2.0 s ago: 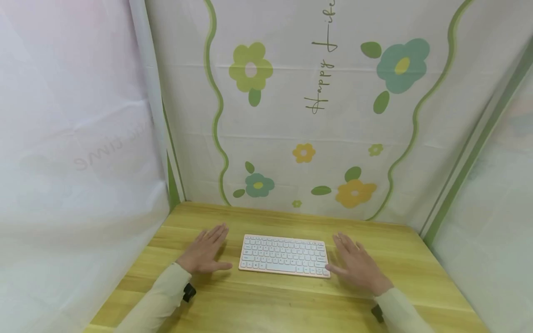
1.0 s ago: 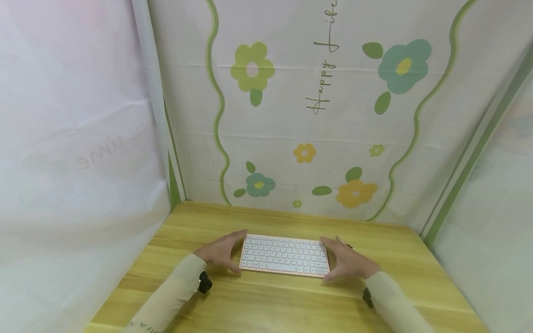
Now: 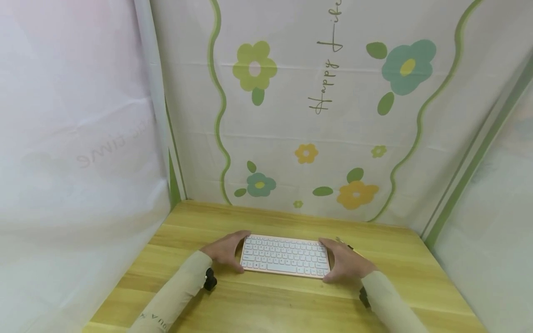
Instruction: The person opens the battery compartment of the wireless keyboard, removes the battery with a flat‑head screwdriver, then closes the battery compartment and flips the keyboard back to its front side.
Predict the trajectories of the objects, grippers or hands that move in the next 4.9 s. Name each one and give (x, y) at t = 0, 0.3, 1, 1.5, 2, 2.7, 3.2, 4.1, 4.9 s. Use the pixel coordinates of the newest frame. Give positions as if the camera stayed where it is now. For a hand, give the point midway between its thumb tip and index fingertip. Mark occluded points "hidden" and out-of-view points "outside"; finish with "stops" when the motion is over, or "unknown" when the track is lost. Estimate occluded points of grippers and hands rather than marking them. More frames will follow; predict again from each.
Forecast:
pink and white wireless keyboard: (285, 256) (285, 256) (285, 245) (287, 233) (285, 225) (286, 223) (289, 223) (296, 219) (296, 219)
left hand: (247, 254) (246, 253) (251, 233) (266, 206) (277, 190) (285, 186) (282, 193) (288, 251) (280, 252)
right hand: (322, 262) (322, 262) (319, 246) (295, 214) (283, 195) (283, 190) (288, 188) (301, 175) (313, 182)

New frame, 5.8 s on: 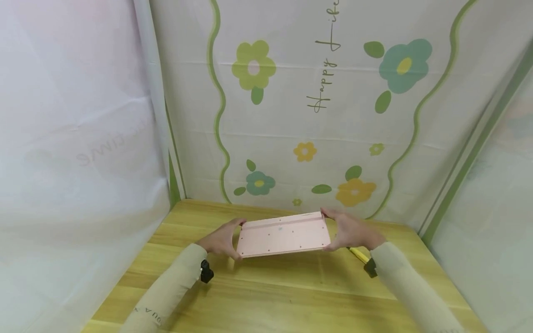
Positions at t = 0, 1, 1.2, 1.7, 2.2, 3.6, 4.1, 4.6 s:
pink and white wireless keyboard: (283, 235) (282, 251) stops
small pink battery cover: (311, 216) (310, 238) (309, 238) (308, 240) stops
right hand: (323, 231) (320, 256) (319, 257) (318, 258) (316, 243) (307, 242) stops

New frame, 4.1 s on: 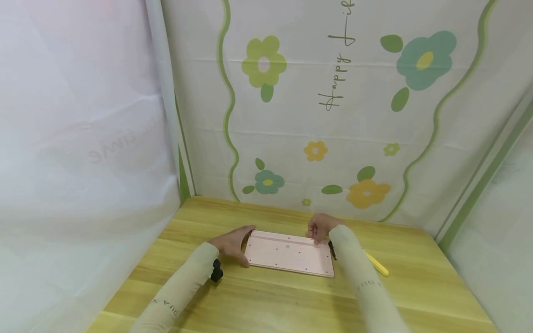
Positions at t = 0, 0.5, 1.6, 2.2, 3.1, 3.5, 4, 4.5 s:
small pink battery cover: (312, 240) (313, 241) (320, 233) stops
right hand: (315, 244) (314, 244) (322, 234) (322, 236) (365, 243) (370, 259) stops

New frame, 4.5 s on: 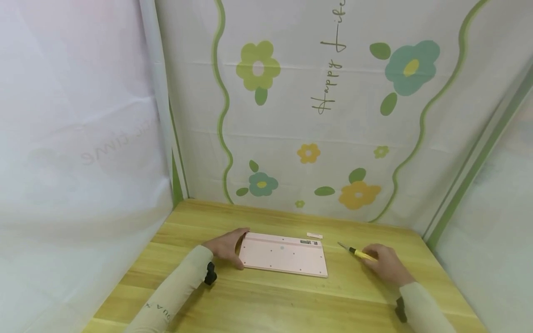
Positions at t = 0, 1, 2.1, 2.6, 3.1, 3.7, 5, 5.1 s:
yellow-handled flat-head screwdriver: (360, 253) (346, 240) (322, 230) (318, 228) (330, 229) (333, 233) (365, 246) (364, 248)
right hand: (364, 260) (352, 248) (331, 237) (326, 233) (331, 238) (335, 239) (364, 252) (364, 254)

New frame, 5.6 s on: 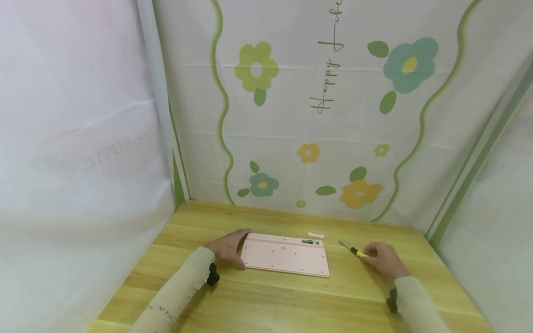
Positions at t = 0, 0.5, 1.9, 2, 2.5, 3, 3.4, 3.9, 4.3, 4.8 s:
yellow-handled flat-head screwdriver: (360, 253) (370, 259) stops
green battery: (307, 242) (307, 242) (307, 242) (307, 241) (310, 239) (326, 231) (332, 233) (333, 234) (332, 234) hidden
right hand: (364, 260) (360, 254) (311, 245) (311, 245) (314, 242) (331, 235) (337, 237) (337, 239) (337, 238) (325, 234)

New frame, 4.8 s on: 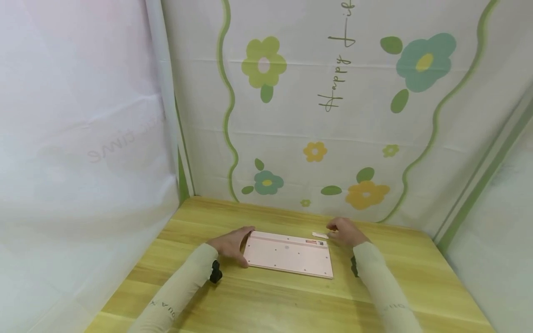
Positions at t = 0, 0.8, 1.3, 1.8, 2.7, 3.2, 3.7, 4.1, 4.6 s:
right hand: (329, 234) (321, 238) (321, 236) (318, 238) (314, 243) (315, 244) (315, 247) (321, 249) (325, 261)

